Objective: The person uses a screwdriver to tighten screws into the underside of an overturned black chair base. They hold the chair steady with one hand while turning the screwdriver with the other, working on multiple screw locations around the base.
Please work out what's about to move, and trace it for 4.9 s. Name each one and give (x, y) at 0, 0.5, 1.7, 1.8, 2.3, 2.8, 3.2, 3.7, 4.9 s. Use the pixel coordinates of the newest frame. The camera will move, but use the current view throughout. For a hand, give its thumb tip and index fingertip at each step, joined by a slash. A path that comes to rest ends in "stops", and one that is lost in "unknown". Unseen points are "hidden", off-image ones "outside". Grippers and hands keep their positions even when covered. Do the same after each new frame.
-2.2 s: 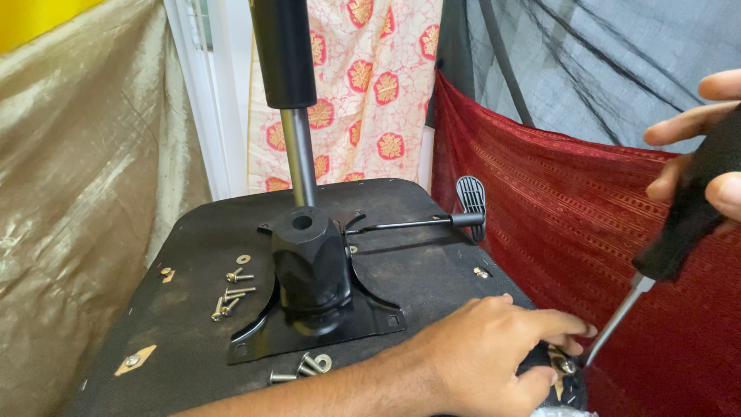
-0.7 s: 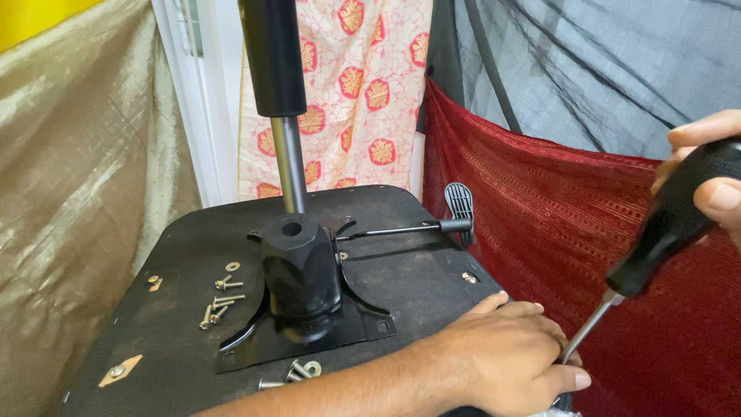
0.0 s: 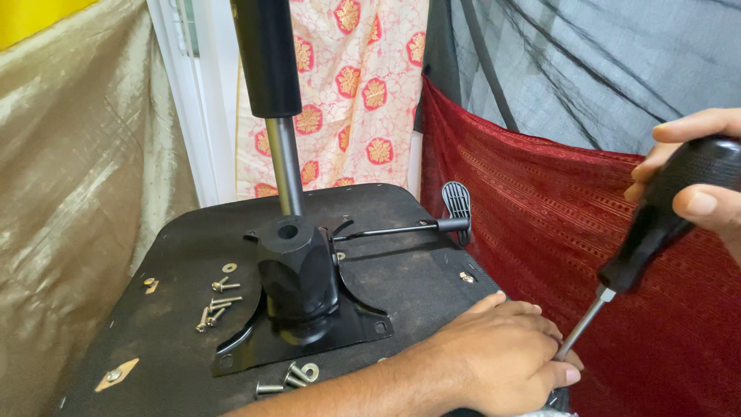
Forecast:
black-handled screwdriver: (636, 254) (634, 248) (636, 252) (634, 251) (616, 248) (617, 250) (609, 241) (608, 245) (608, 255)
left hand: (568, 378)/(566, 371) (573, 378)/(568, 364) (570, 383)/(558, 377) (570, 382)/(559, 373) (563, 377)/(560, 370) (566, 375)/(544, 360) (558, 370)/(555, 362) (556, 368)/(537, 361) (553, 373)/(553, 365)
right hand: (674, 192)/(670, 147) (693, 162)/(661, 136) (668, 183)/(659, 147) (671, 184)/(659, 138) (677, 174)/(653, 133) (676, 173)/(661, 149) (696, 153)/(647, 115) (665, 169)/(642, 128) (679, 180)/(654, 144)

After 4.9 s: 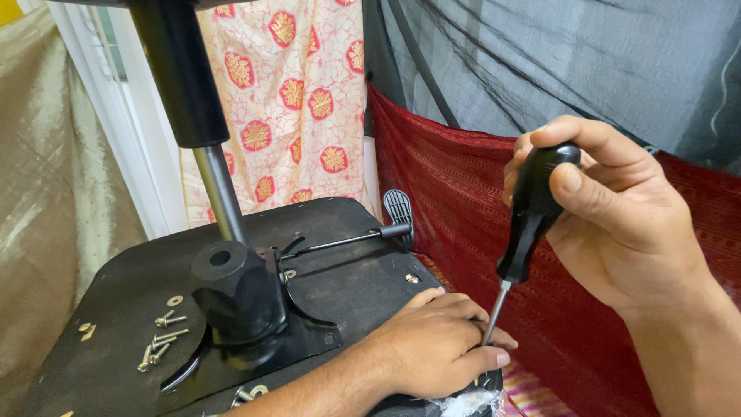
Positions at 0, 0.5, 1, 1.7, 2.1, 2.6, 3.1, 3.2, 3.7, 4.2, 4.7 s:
left hand: (500, 364)/(504, 355) (501, 367)/(499, 362) (502, 368)/(484, 362) (503, 367)/(501, 366) (502, 364)/(481, 362) (502, 366)/(482, 362) (499, 367)/(505, 357) (500, 366)/(506, 357) (498, 366)/(505, 365) (513, 361)/(502, 341) (517, 348)/(500, 369)
right hand: (568, 173)/(546, 142) (583, 174)/(553, 146) (586, 161)/(544, 141) (577, 151)/(533, 124) (570, 155)/(553, 134) (574, 150)/(552, 132) (586, 149)/(547, 137) (572, 160)/(553, 143) (588, 142)/(532, 135) (571, 151)/(550, 140) (582, 142)/(546, 140)

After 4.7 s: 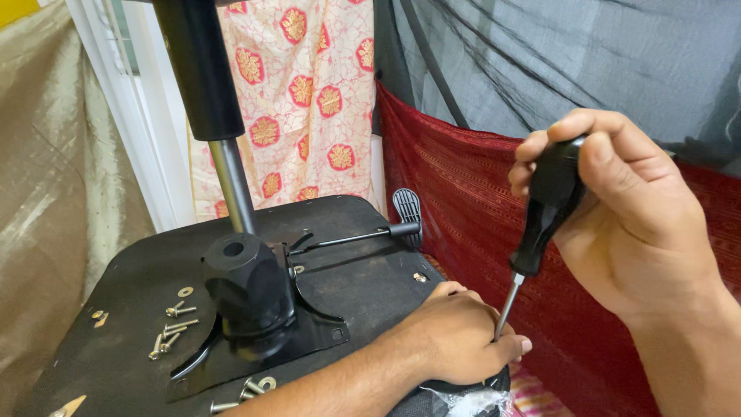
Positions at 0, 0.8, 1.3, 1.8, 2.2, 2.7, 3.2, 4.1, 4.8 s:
left hand: (523, 347)/(506, 368) (522, 349)/(502, 372) (520, 350)/(500, 362) (517, 342)/(486, 354) (516, 340)/(491, 355) (516, 340)/(498, 359) (518, 345)/(502, 358) (517, 344)/(495, 359) (520, 344)/(493, 363)
right hand: (597, 140)/(561, 138) (568, 153)/(560, 138) (613, 136)/(565, 124) (609, 137)/(579, 129) (615, 137)/(581, 125) (611, 135)/(563, 121) (602, 144)/(553, 129) (608, 144)/(574, 133) (603, 143)/(583, 125)

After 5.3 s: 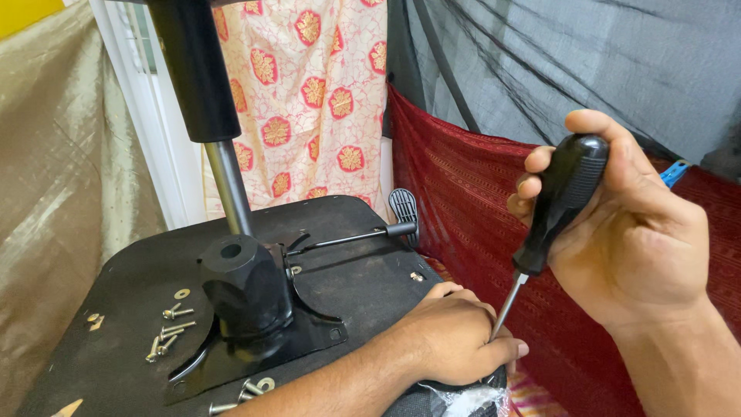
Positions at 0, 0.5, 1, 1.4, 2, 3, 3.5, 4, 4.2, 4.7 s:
right hand: (628, 142)/(581, 122) (630, 139)/(582, 125) (631, 141)/(592, 134) (635, 135)/(592, 131) (644, 124)/(587, 126) (624, 141)/(581, 123) (608, 148)/(587, 122) (637, 144)/(591, 127) (623, 148)/(595, 126) (626, 142)/(584, 121)

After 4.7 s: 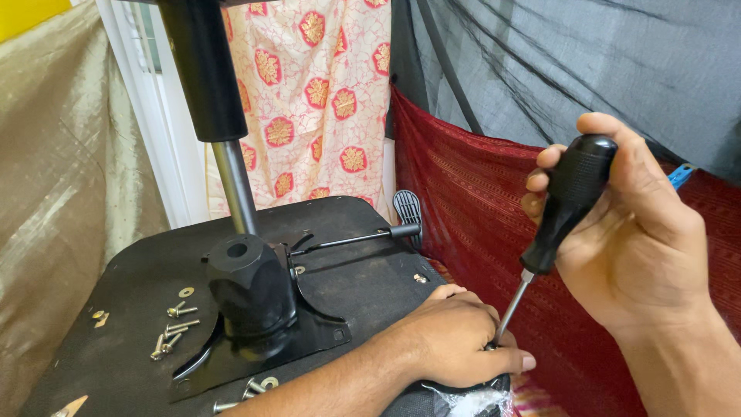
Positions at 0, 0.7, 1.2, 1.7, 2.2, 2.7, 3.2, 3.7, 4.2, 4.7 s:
right hand: (630, 145)/(588, 124) (633, 142)/(577, 118) (623, 146)/(584, 120) (619, 149)/(591, 129) (644, 146)/(591, 127) (653, 144)/(594, 124) (640, 153)/(600, 134) (643, 154)/(602, 148) (630, 150)/(584, 124) (625, 154)/(575, 123)

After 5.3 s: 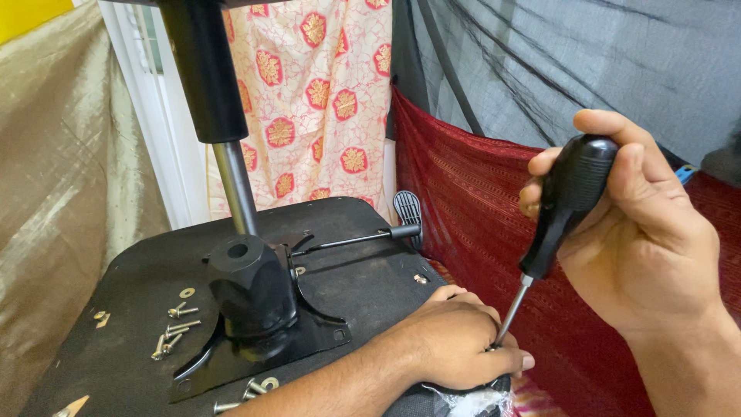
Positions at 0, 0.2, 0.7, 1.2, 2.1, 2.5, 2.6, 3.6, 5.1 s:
right hand: (638, 152)/(585, 132) (650, 142)/(586, 139) (653, 147)/(605, 148) (634, 158)/(610, 145) (608, 156)/(585, 121) (596, 155)/(583, 124) (596, 156)/(582, 125) (638, 149)/(588, 126) (657, 140)/(604, 139)

